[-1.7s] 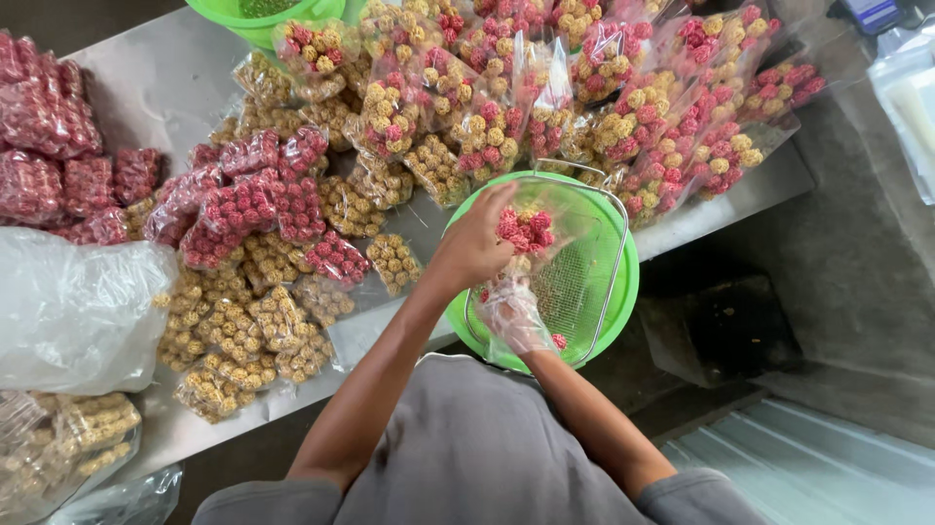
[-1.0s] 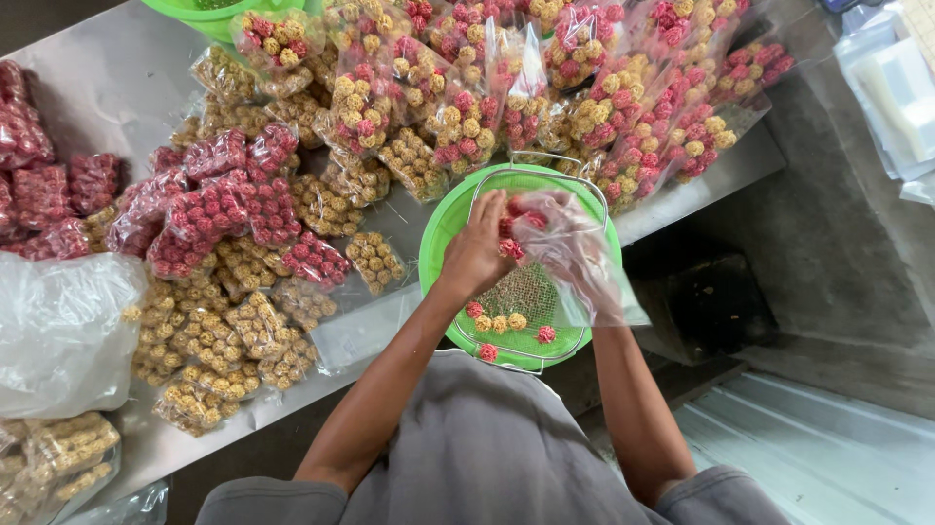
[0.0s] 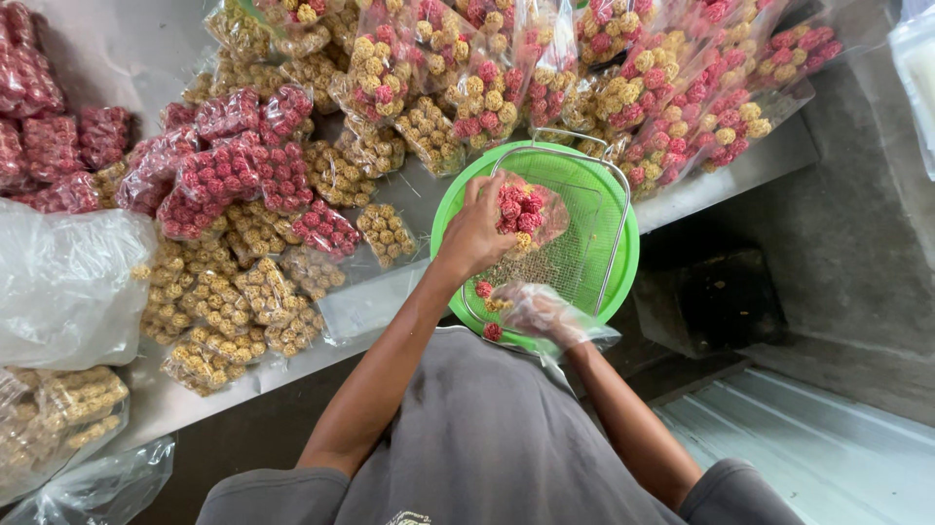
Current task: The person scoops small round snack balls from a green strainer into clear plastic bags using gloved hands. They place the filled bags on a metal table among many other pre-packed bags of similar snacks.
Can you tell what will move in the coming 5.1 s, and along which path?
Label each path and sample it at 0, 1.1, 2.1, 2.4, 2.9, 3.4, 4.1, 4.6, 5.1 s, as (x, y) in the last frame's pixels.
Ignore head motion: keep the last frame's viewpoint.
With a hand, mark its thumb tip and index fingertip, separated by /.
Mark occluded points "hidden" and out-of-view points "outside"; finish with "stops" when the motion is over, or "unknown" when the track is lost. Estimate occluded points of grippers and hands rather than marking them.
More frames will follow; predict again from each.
clear bag of mixed red and yellow snack balls: (527, 213) (526, 211) (527, 203) (536, 216) (540, 212) (534, 209) (562, 106) (484, 23) (484, 23)
left hand: (510, 237)/(498, 169) (505, 236)/(497, 170) (530, 243)/(521, 172) (513, 229)/(515, 173) (515, 231)/(527, 181) (499, 230)/(519, 181) (437, 227)/(433, 202) (372, 317)/(369, 306) (341, 254)/(327, 254)
right hand: (502, 310)/(498, 300) (499, 304)/(492, 278) (530, 193)/(541, 163) (594, 233)/(589, 231) (498, 283)/(496, 274) (536, 249)/(535, 216) outside (484, 2)/(488, 10) (389, 182)/(393, 184)

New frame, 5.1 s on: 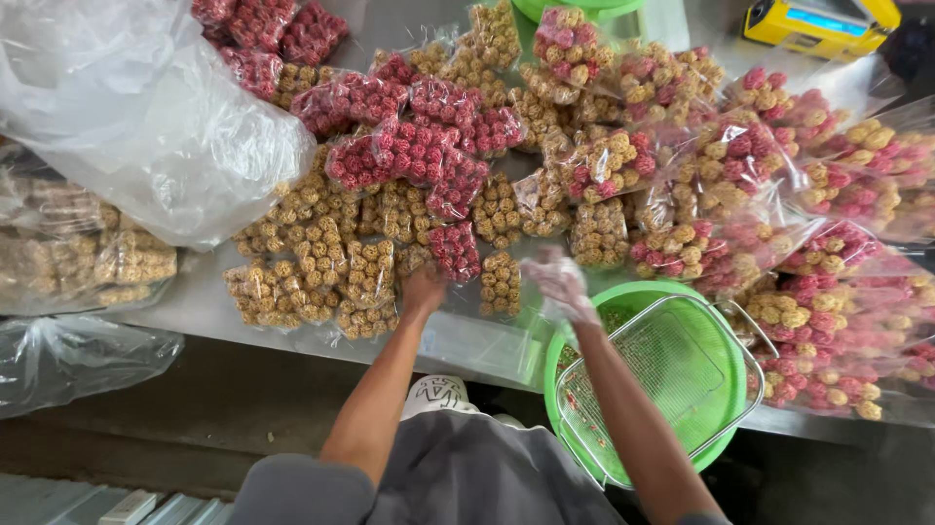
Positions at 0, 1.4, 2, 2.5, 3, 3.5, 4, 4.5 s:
small packet of red snack balls: (454, 251) (653, 392) (666, 418) hidden hidden hidden hidden hidden
small packet of yellow snack balls: (500, 283) (635, 437) (639, 454) (654, 451) (673, 450) (679, 440) (664, 426) (645, 460)
small packet of yellow snack balls: (418, 265) (624, 449) hidden hidden hidden hidden hidden hidden
left hand: (446, 275)/(432, 265) (617, 362)/(621, 384) (656, 415)/(622, 416) (663, 435)/(622, 441) (672, 449)/(644, 455) (680, 451)/(664, 456) (644, 453)/(639, 447) (640, 441)/(637, 438)
right hand: (545, 257)/(542, 257) (658, 455)/(660, 416) (682, 470)/(664, 452) (687, 468)/(663, 446) (699, 479)/(674, 458) (699, 471)/(679, 475) (671, 464)/(672, 472) (680, 480)/(677, 486)

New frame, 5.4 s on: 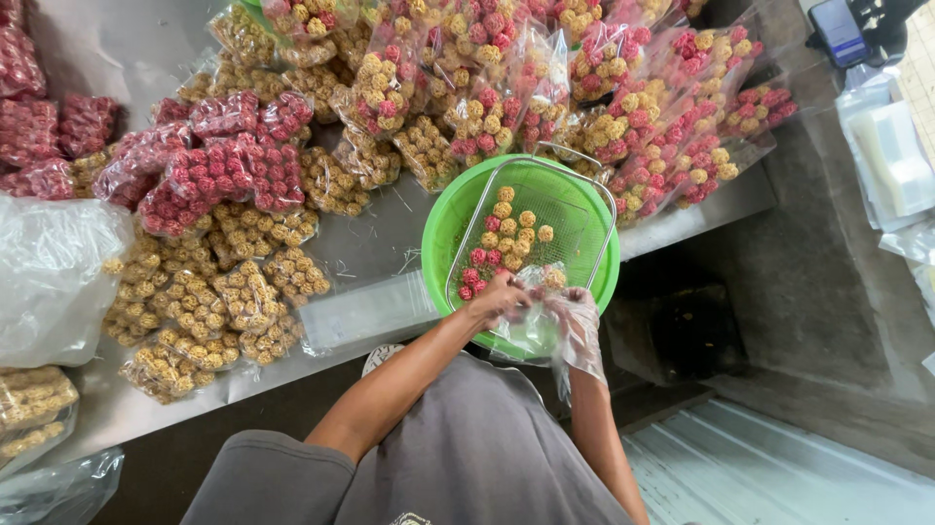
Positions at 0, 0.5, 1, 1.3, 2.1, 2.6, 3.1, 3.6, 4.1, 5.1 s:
small packet of yellow snack balls: (533, 311) (524, 319) (458, 268) hidden hidden hidden hidden hidden hidden hidden
small packet of yellow snack balls: (248, 296) (248, 296) (248, 296) (248, 296) (248, 296) (273, 296) (260, 230) (465, 256) (518, 271) (513, 297)
small packet of red snack balls: (212, 171) (212, 171) (212, 171) (212, 171) (212, 171) (177, 199) (288, 209) (503, 277) (534, 297) (522, 322)
left hand: (528, 303)/(523, 287) (525, 305)/(525, 293) (432, 276)/(428, 268) outside (255, 297)/(223, 290) (275, 316)/(263, 319) (255, 234)/(247, 219) (460, 250)/(467, 254) (526, 304)/(523, 296) (514, 306)/(518, 309)
right hand: (544, 292)/(557, 292) (540, 292)/(538, 287) (531, 264)/(530, 258) (494, 239)/(495, 236) (278, 240)/(280, 205) (200, 184)/(180, 156) (289, 209)/(273, 185) (515, 276)/(506, 247) (544, 300)/(551, 265) (528, 329)/(526, 315)

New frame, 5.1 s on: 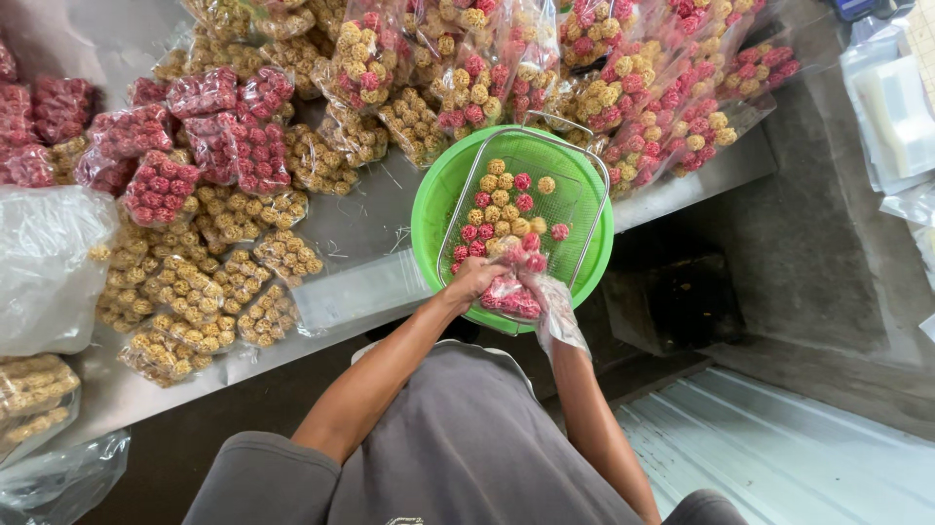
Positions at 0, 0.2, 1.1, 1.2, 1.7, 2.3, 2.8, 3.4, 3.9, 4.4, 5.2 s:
small packet of yellow snack balls: (505, 260) (505, 268) (333, 233) (318, 229) stops
small packet of red snack balls: (516, 284) (514, 291) (365, 230) (353, 220) (358, 184) stops
clear plastic snack bag: hidden hidden hidden hidden (281, 269) (288, 251) (289, 253) (349, 219) (437, 215) (483, 219) (499, 215)
left hand: (507, 269)/(511, 272) (509, 275)/(512, 278) (347, 226)/(342, 230) (335, 248)/(304, 259) (278, 283)/(275, 289) (278, 238)/(275, 241) (291, 265)/(267, 269) (313, 206)/(307, 193) (405, 201)/(410, 186) (462, 213)/(475, 190) (486, 225)/(496, 196)
right hand: (521, 290)/(519, 277) (515, 270)/(509, 272) (539, 246)/(541, 243) (529, 250)/(531, 247) (493, 248)/(494, 246) (447, 261)/(449, 259) (475, 278)/(478, 276) (422, 230)/(426, 196) (451, 196)/(451, 166) (514, 219)/(502, 202) (498, 218)/(500, 202)

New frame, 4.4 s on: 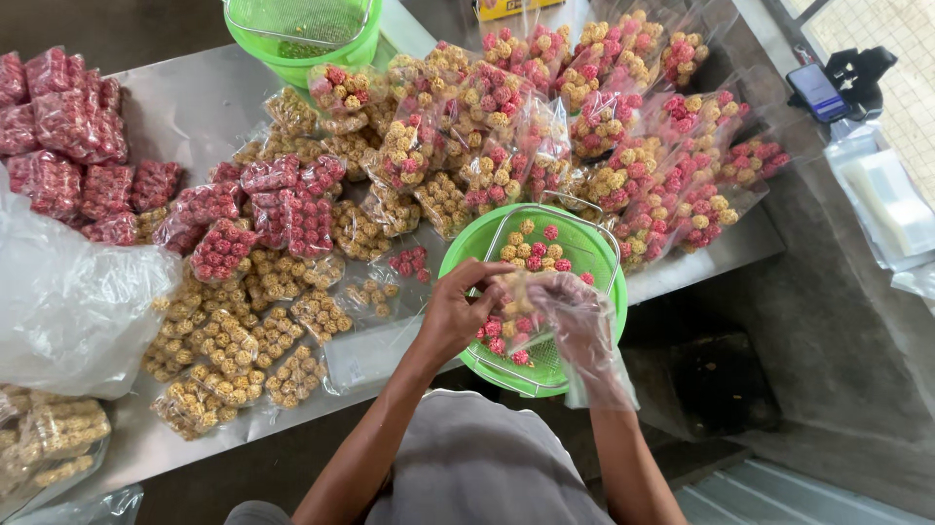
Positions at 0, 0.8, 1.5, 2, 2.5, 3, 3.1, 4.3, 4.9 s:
clear plastic snack bag: (519, 296) (532, 294) (555, 276) (526, 309) (489, 313) (514, 293) (518, 293) (510, 295) (525, 283)
left hand: (501, 290)/(512, 271) (521, 302)/(530, 278) (530, 302)/(550, 254) (501, 331)/(516, 285) (469, 329)/(474, 279) (492, 316)/(498, 261) (504, 323)/(508, 264) (494, 302)/(490, 247) (507, 314)/(516, 259)
right hand: (545, 297)/(535, 283) (531, 296)/(533, 283) (551, 321)/(552, 300) (541, 316)/(517, 323) (524, 313)/(518, 279) (555, 307)/(552, 287) (547, 315)/(541, 295) (521, 364)/(525, 334) (515, 290)/(516, 267)

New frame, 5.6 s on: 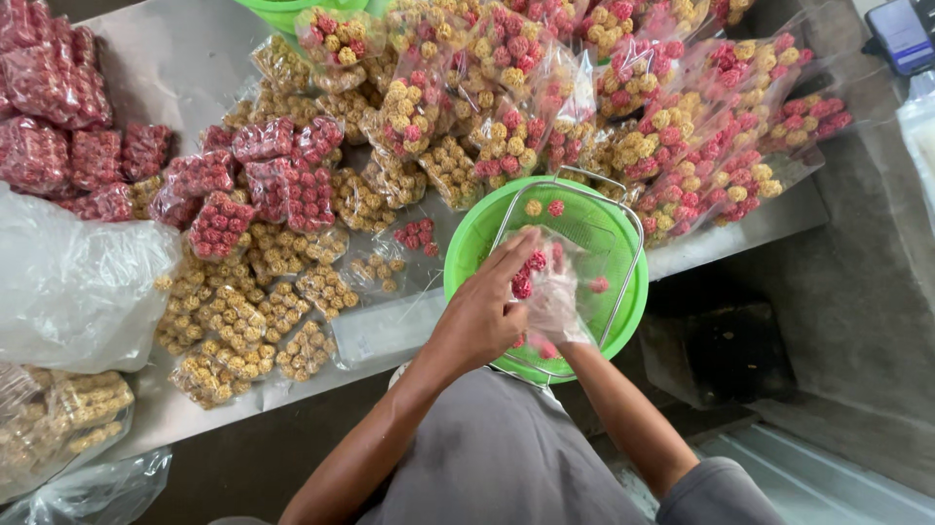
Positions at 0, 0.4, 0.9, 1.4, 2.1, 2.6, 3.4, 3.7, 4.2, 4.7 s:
clear plastic snack bag: (538, 270) (535, 271) (540, 275) (539, 277) (538, 278) (522, 260) (523, 275) (548, 284) (538, 278) (495, 249)
left hand: (512, 306)/(528, 233) (504, 294)/(526, 243) (517, 295)/(530, 234) (512, 293)/(542, 247) (516, 302)/(528, 240) (496, 279)/(515, 218) (505, 300)/(510, 242) (530, 315)/(540, 251) (500, 304)/(526, 274) (498, 289)/(528, 219)
right hand: (509, 298)/(524, 256) (538, 300)/(544, 280) (583, 253)/(591, 237) (523, 349)/(541, 304) (589, 289)/(624, 255) (553, 270)/(553, 262) (534, 317)/(533, 315) (577, 273)/(576, 267) (558, 216)/(568, 204) (501, 300)/(505, 261)

